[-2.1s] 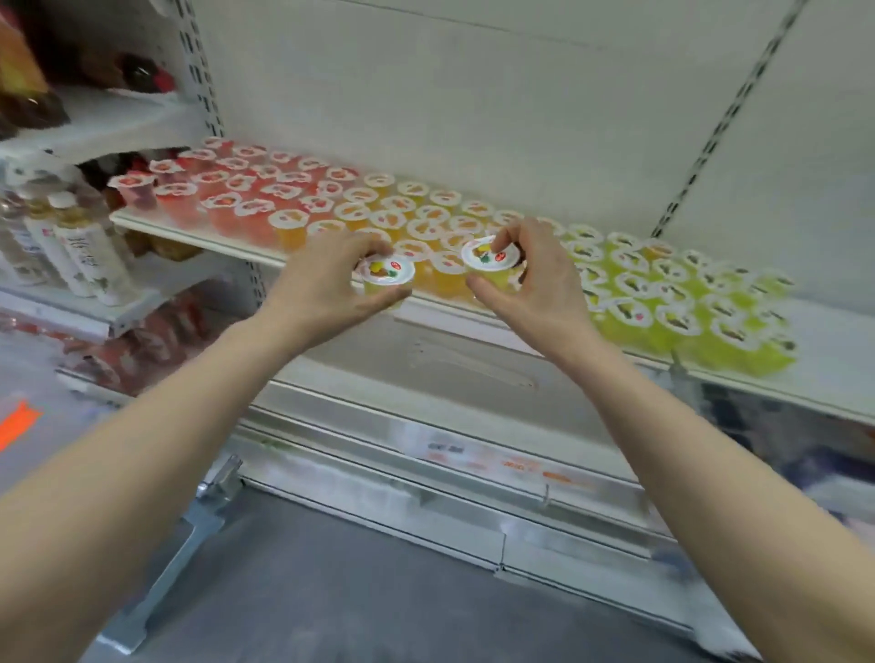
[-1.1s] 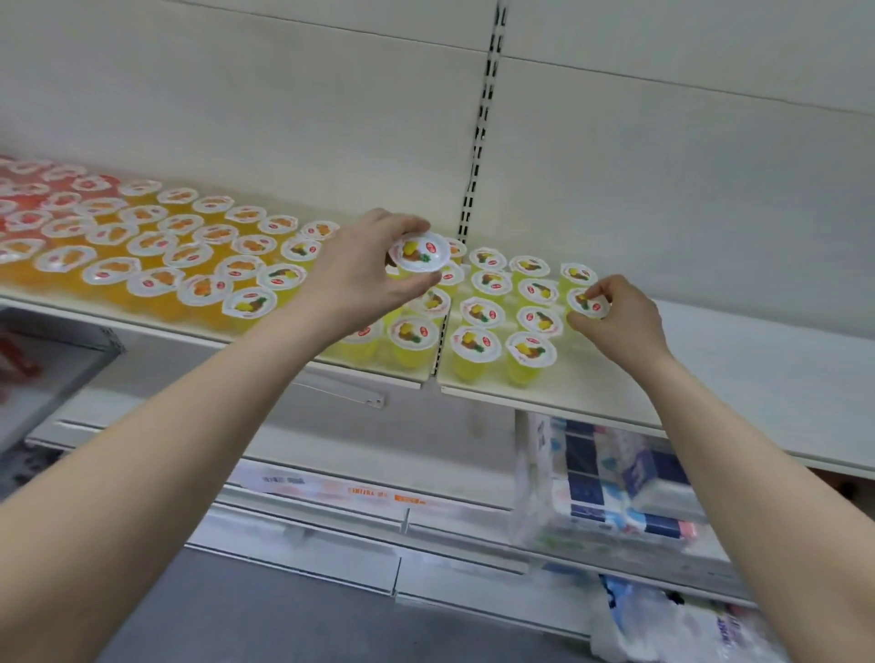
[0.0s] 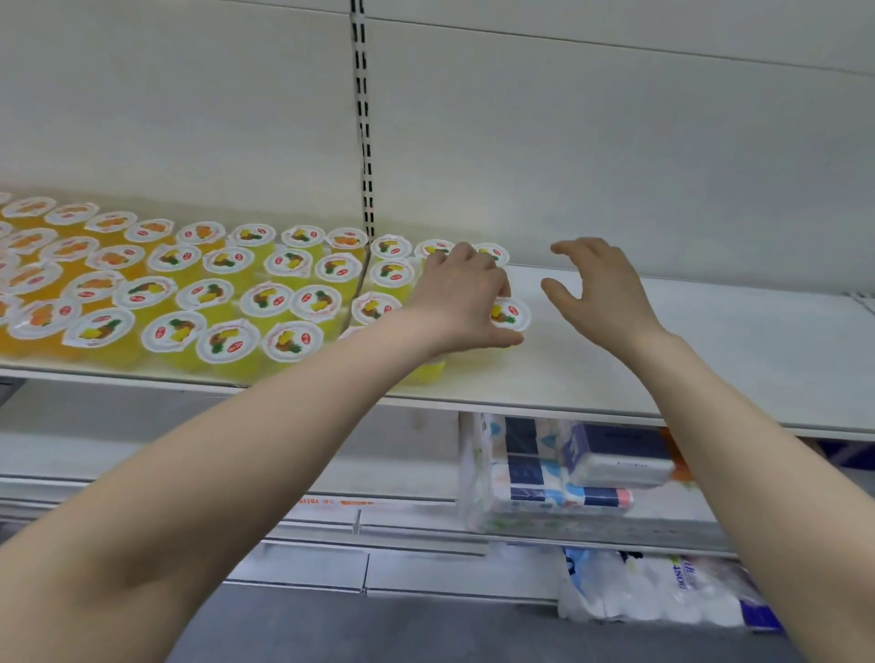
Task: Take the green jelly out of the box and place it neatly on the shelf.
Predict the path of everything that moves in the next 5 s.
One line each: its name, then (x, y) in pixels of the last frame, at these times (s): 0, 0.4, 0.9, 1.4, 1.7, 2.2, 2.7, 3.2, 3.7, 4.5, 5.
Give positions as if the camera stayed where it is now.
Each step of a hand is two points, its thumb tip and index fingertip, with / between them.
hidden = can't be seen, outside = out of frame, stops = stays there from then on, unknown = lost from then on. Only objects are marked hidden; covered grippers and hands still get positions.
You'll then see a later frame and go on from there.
left hand: (522, 336)/(503, 293) (517, 339)/(495, 298) (418, 274)/(409, 241) (7, 300)/outside outside outside outside outside outside outside outside
right hand: (549, 281)/(557, 249) (549, 277)/(557, 245) (475, 257)/(483, 221) (148, 292)/(153, 240) outside outside outside outside outside outside outside

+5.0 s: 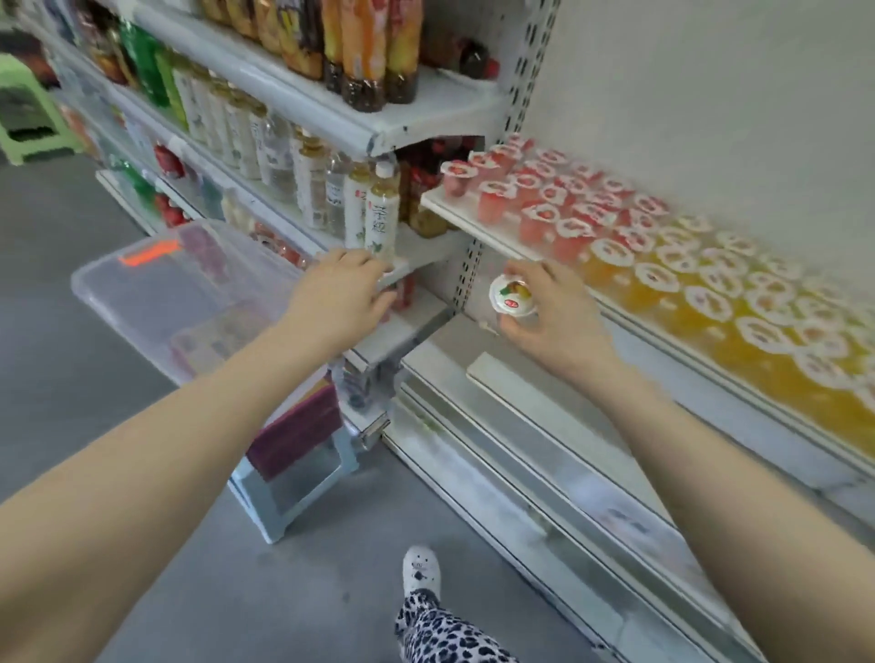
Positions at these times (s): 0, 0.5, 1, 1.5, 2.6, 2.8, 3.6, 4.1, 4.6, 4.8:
green jelly cup with white lid: (514, 295) outside outside outside outside stops
left hand: (391, 292)/(387, 266) (729, 336)/(725, 303) outside outside outside outside outside outside outside outside
right hand: (504, 317)/(509, 273) outside outside outside outside outside outside outside outside outside

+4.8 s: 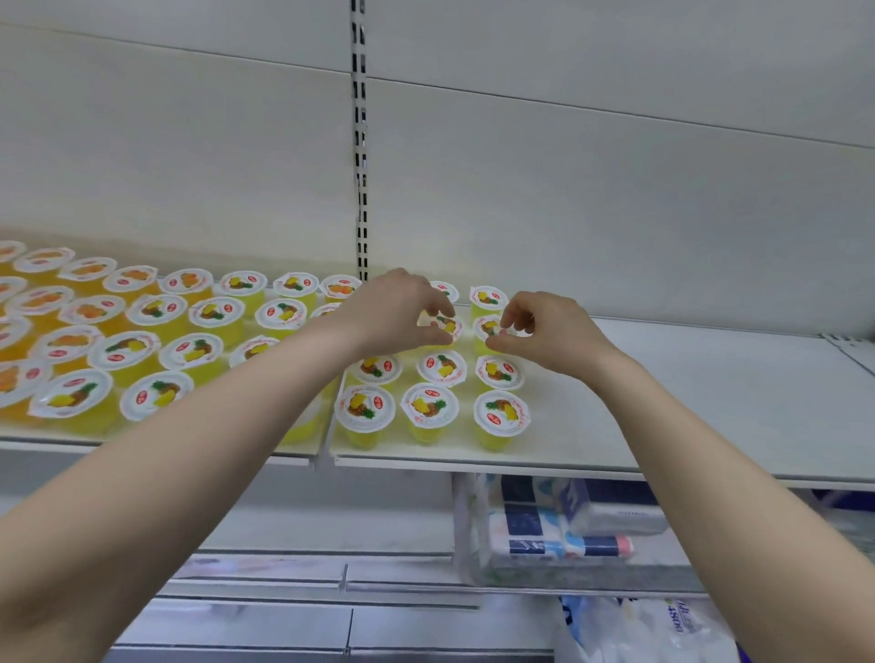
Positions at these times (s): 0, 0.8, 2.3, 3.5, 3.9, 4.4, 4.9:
green jelly cup with white lid: (499, 373) (504, 367) hidden hidden hidden hidden (479, 361)
left hand: (455, 334)/(452, 311) (465, 359)/(447, 328) (340, 453)/(326, 382) (303, 348)/(299, 327) (336, 280)/(336, 257) (346, 292)/(345, 277) (343, 288)/(346, 271)
right hand: (488, 341)/(507, 330) (491, 362)/(510, 351) (397, 425)/(404, 389) (400, 346)/(407, 327) (377, 290)/(390, 269) (371, 295)/(390, 281) (381, 286)/(393, 273)

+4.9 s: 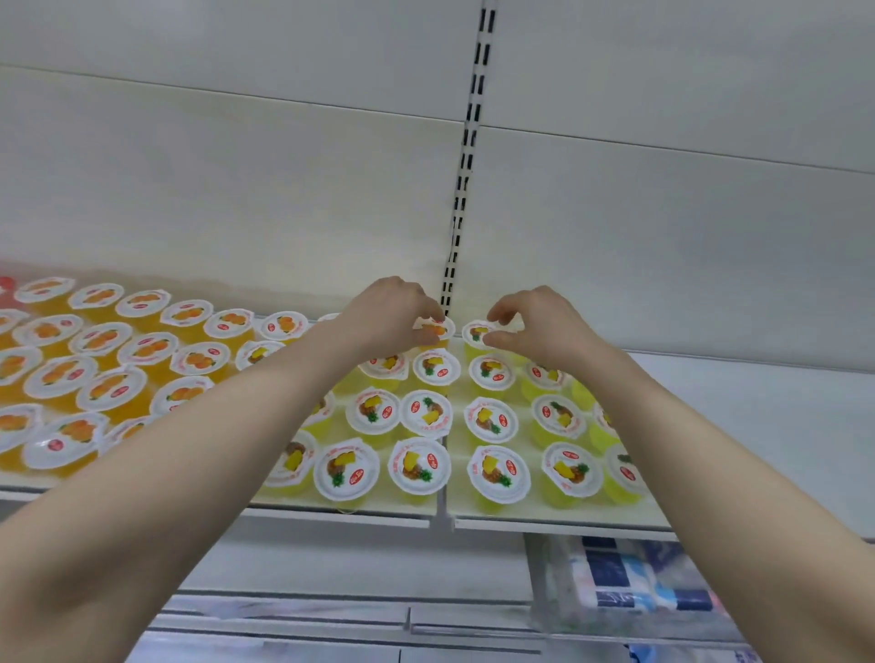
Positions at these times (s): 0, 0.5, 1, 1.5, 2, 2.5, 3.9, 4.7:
left hand: (442, 334)/(440, 315) (453, 375)/(446, 342) (444, 372)/(442, 342) (430, 423)/(448, 390) (425, 424)/(446, 390) (353, 331)/(353, 313) (334, 344)/(334, 322) (322, 358)/(330, 331)
right hand: (483, 333)/(491, 318) (477, 379)/(493, 357) (471, 373)/(488, 358) (466, 429)/(486, 404) (468, 422)/(488, 402) (450, 338)/(453, 325) (376, 340)/(388, 336) (359, 362)/(376, 346)

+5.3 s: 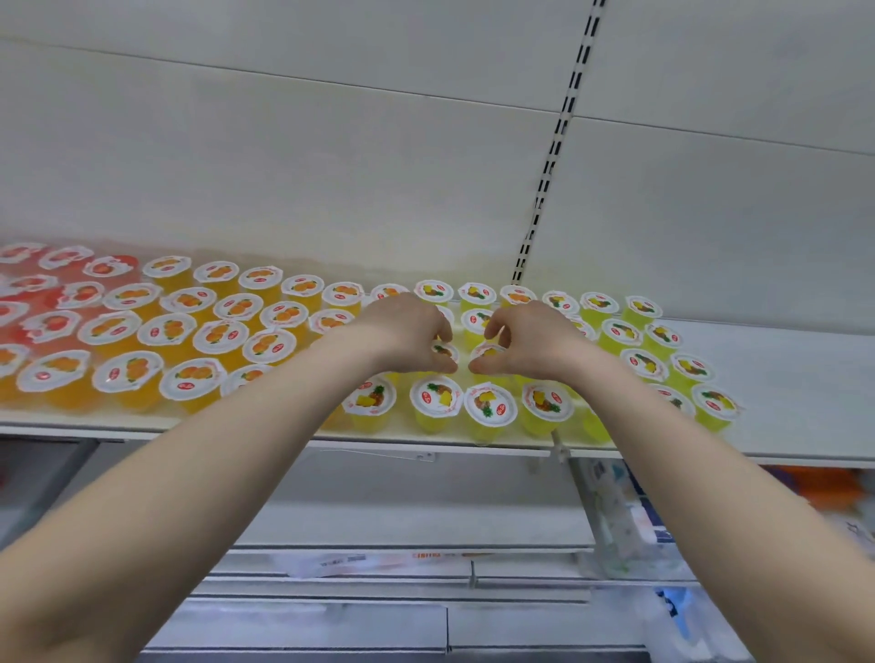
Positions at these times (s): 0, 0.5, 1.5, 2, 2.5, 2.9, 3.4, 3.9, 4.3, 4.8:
left hand: (457, 362)/(450, 333) (455, 357)/(450, 338) (445, 430)/(451, 374) (433, 428)/(442, 372) (448, 348)/(438, 322) (451, 362)/(440, 331) (448, 351)/(437, 323) (442, 427)/(438, 366) (446, 419)/(435, 363) (510, 424)/(492, 381)
right hand: (469, 365)/(485, 336) (480, 351)/(495, 344) (503, 428)/(505, 373) (541, 426)/(534, 387) (514, 359)/(517, 340) (465, 358)/(482, 339) (465, 355)/(480, 344) (477, 424)/(481, 381) (490, 383)/(495, 360) (544, 427)/(550, 390)

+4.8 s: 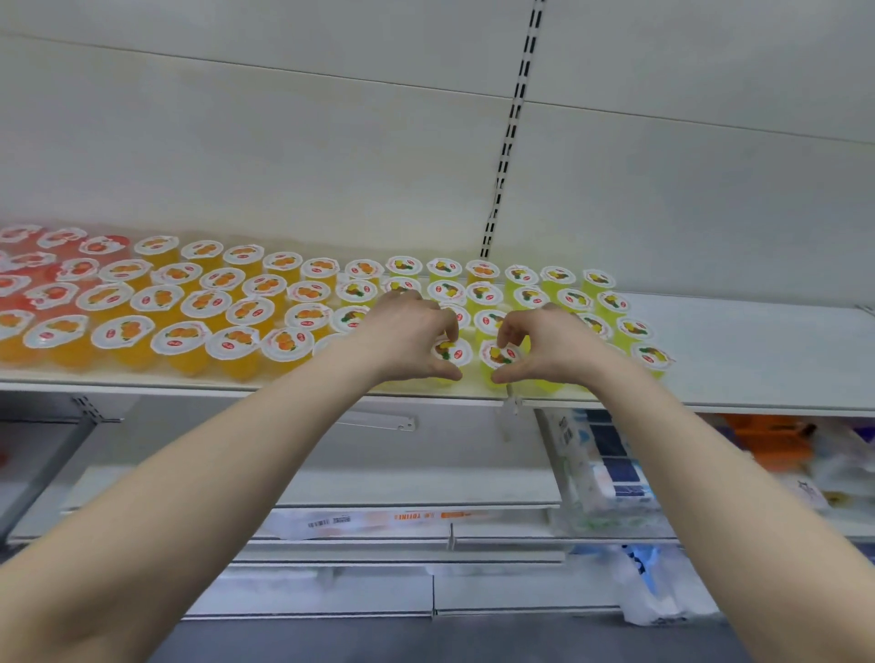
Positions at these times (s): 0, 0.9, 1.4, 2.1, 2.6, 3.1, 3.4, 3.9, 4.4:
left hand: (463, 373)/(450, 339) (345, 283)/(343, 269) (324, 264)/(328, 244) (333, 265)/(333, 247) (316, 267)/(322, 253) (311, 295)/(321, 275) (316, 288)/(324, 272) (311, 302)/(318, 290) (324, 320)/(323, 295)
right hand: (493, 376)/(500, 345) (451, 272)/(450, 257) (356, 259)/(369, 242) (348, 259)/(366, 252) (366, 245)/(373, 245) (336, 293)/(353, 279) (337, 294)/(354, 278) (371, 296)/(376, 290) (328, 325)/(349, 306)

